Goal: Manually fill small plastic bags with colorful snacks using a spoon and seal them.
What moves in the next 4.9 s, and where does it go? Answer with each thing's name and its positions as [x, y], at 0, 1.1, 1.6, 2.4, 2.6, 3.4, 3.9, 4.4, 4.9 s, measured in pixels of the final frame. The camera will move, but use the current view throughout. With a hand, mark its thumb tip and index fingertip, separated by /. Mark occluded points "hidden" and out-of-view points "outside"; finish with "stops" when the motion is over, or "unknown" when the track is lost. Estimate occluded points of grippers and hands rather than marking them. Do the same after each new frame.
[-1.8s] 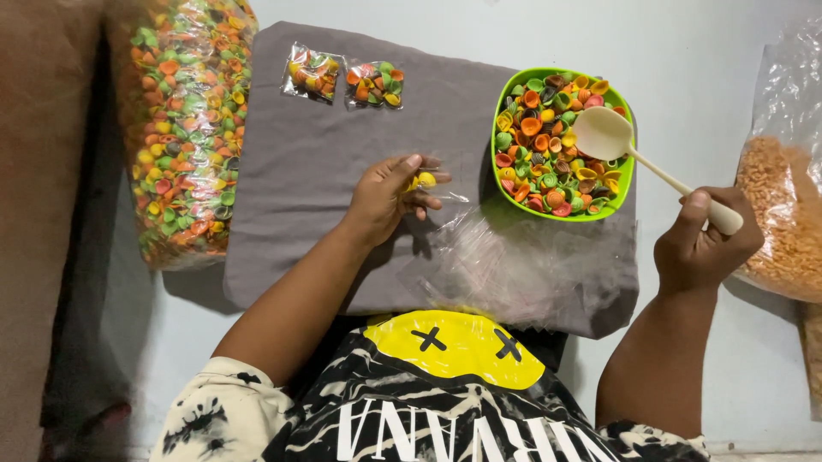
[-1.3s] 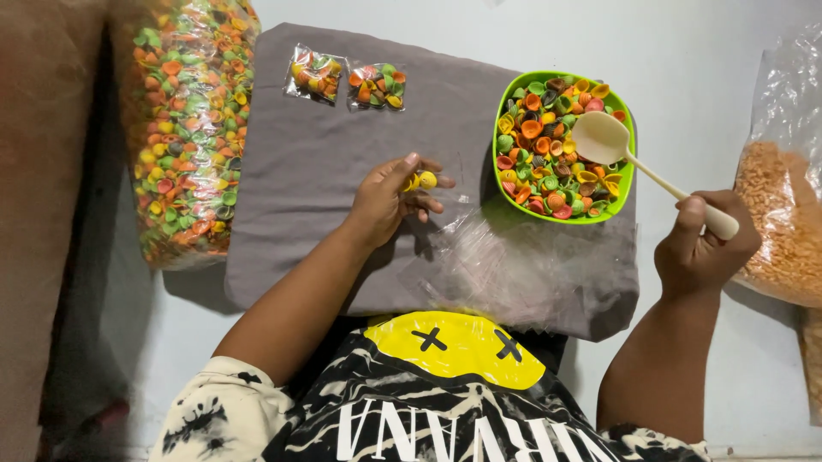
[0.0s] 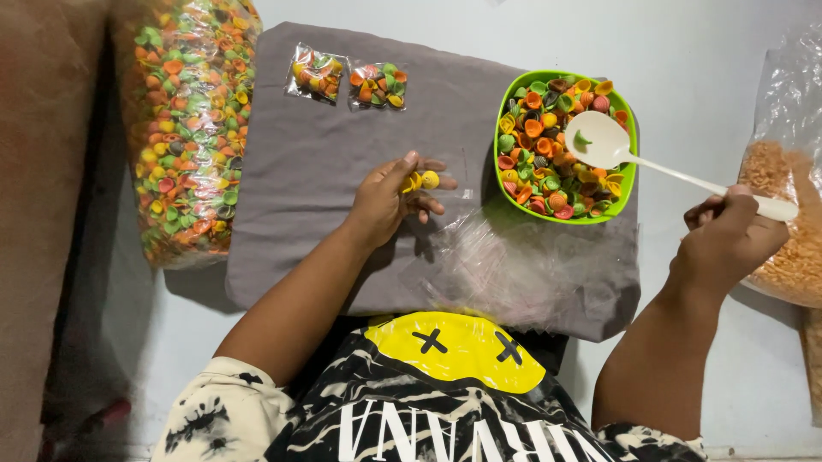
white plastic spoon: [646, 163] [560, 181] [547, 185] [517, 186] [557, 186] [659, 189] [636, 183] [655, 178] [628, 180]
left hand: [409, 156]/[439, 166] [414, 162]/[443, 177] [414, 160]/[451, 170] [427, 188]/[440, 168] [428, 185]/[434, 170] [430, 180]/[435, 167] stops
right hand: [747, 193]/[751, 203] [652, 190]/[637, 198] [635, 193]/[623, 199] [592, 222]/[582, 222] [635, 233]/[625, 228] [752, 201]/[732, 215] [714, 194]/[698, 202] [752, 202]/[743, 201] [734, 195]/[729, 195]

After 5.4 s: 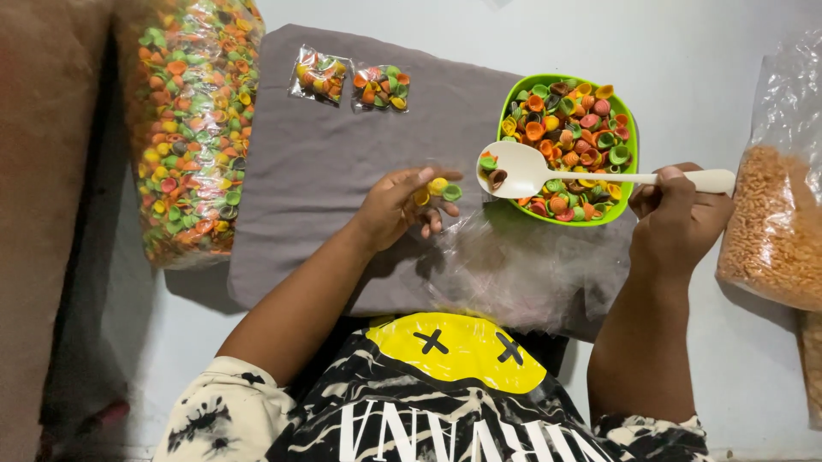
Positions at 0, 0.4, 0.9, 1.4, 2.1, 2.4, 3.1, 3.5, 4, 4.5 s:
white plastic spoon: [575, 176] [561, 177] [540, 182] [557, 177] [535, 191] [636, 173] [663, 186] [639, 180] [628, 180] [634, 182]
small clear plastic snack bag: [441, 190] [442, 190] [442, 193] [433, 192] [428, 189] [399, 159] [407, 170] [425, 190] [424, 193] [424, 197]
left hand: [426, 172]/[457, 177] [423, 169]/[457, 177] [424, 170]/[454, 179] [428, 178]/[456, 174] [439, 198]/[456, 179] [414, 170]/[419, 144] [404, 152]/[429, 145] [426, 169]/[451, 167] stops
right hand: [675, 175]/[662, 181] [655, 175]/[639, 180] [626, 178]/[611, 177] [632, 196]/[627, 201] [611, 208]/[605, 212] [741, 205]/[717, 214] [762, 210]/[743, 218] [724, 199]/[713, 207] [707, 191]/[699, 195] [739, 200]/[742, 204]

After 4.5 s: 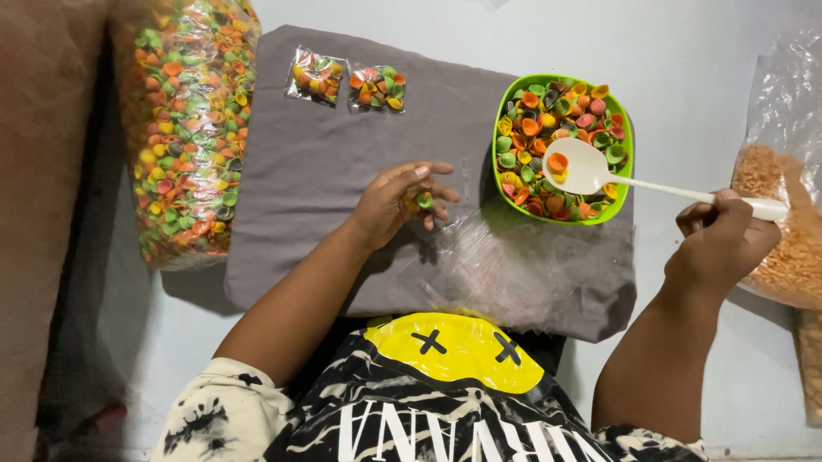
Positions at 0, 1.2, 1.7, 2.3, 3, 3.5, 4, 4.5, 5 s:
white plastic spoon: [632, 182] [616, 170] [577, 187] stops
small clear plastic snack bag: [423, 198] [423, 182] [421, 187] [424, 186] [438, 197] [438, 197] [447, 198] [442, 196] [436, 184]
left hand: [421, 170]/[448, 169] [416, 171]/[438, 157] [425, 177]/[434, 169] [423, 174]/[428, 163] [430, 171]/[440, 172] [432, 167]/[449, 164] [438, 176]/[445, 189] [435, 167]/[445, 181] [425, 146]/[439, 172]
right hand: [736, 200]/[739, 204] [687, 204]/[674, 210] [633, 218]/[697, 213] [423, 207]/[438, 190] [457, 187]/[447, 189] [454, 192]/[444, 181] [472, 187]/[457, 172] [453, 196]/[442, 172] [446, 203]/[444, 170]

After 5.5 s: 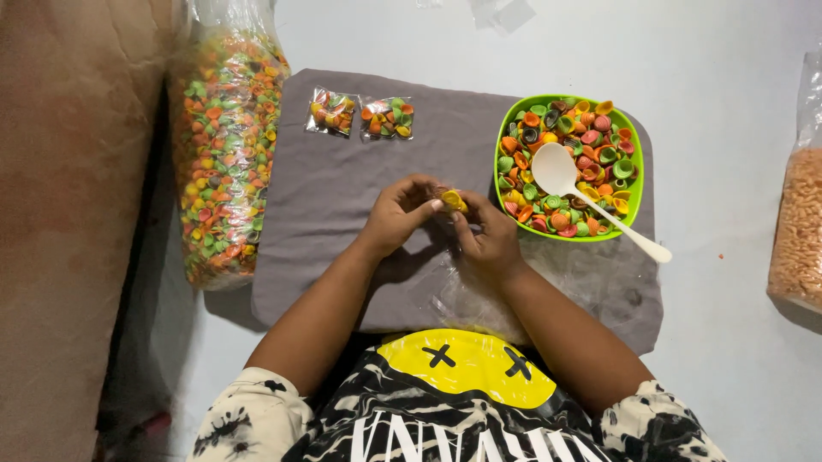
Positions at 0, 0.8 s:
small clear plastic snack bag: [448, 200] [433, 127]
left hand: [441, 205]/[443, 187] [431, 130]/[422, 99]
right hand: [453, 215]/[452, 194] [437, 233]/[441, 198]

